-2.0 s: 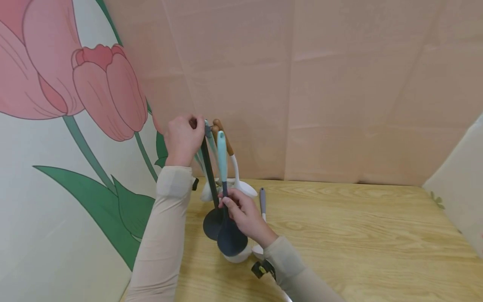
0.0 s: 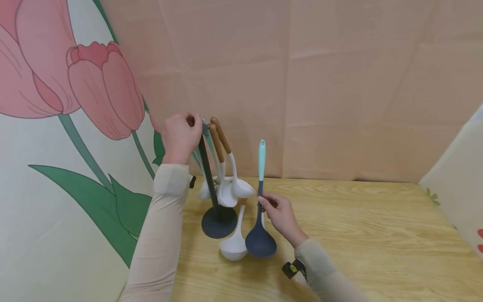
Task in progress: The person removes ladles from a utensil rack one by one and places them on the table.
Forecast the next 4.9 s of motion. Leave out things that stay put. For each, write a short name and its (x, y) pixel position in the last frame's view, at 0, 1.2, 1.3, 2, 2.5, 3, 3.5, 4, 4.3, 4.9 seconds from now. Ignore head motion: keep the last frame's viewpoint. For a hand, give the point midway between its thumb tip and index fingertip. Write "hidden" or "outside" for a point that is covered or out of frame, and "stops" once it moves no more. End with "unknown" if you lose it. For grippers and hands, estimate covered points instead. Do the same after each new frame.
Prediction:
dark ladle with turquoise handle: (260, 201) (288, 216) (288, 216) (285, 220) (288, 221) (288, 221) (288, 222) (290, 222) stops
right hand: (268, 198) (294, 213) (294, 214) (293, 219) (293, 219) (293, 218) (295, 224) (294, 225) (294, 226) (292, 219)

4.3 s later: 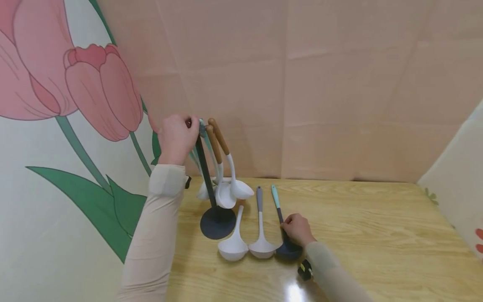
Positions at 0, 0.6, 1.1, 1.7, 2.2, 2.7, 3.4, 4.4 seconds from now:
white ladle with wooden handle: (220, 169) (220, 169) (220, 169) (220, 169) (221, 174) (220, 173) (219, 177) (220, 180)
right hand: (292, 227) (291, 220) (270, 211) (243, 201) (231, 192) (230, 187) (227, 186) (226, 189)

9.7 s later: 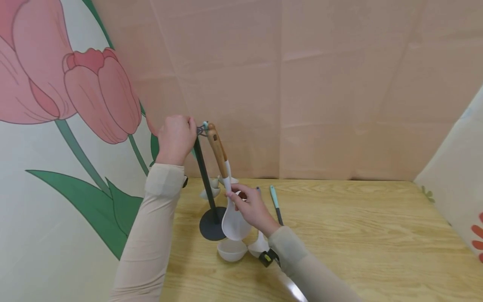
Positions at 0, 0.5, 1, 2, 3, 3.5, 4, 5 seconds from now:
white ladle with wooden handle: (228, 185) (232, 188) (246, 192) (270, 200) (292, 204) (305, 205) (311, 208) (303, 216)
right hand: (235, 192) (241, 193) (253, 197) (282, 201) (302, 201) (314, 201) (318, 204) (317, 214)

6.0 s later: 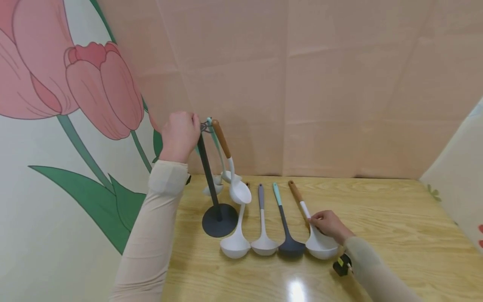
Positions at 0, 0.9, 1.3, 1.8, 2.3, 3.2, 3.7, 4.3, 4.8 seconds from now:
white ladle with wooden handle: (232, 164) (232, 164) (232, 164) (232, 164) (232, 164) (232, 164) (238, 164) (232, 166) (221, 174)
right hand: (319, 222) (319, 222) (320, 216) (312, 211) (299, 210) (265, 202) (244, 192) (230, 186) (228, 188)

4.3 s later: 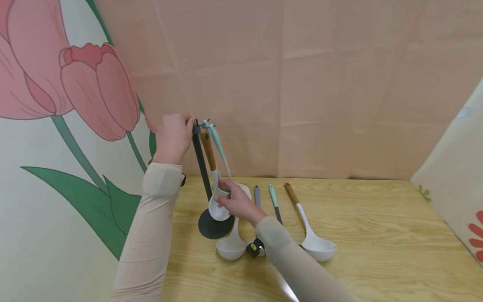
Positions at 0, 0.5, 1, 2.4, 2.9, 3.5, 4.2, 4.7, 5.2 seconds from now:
white ladle with wooden handle: (215, 175) (205, 183) (216, 181) (219, 184) (221, 184) (222, 185) (214, 187) (220, 187) (225, 188)

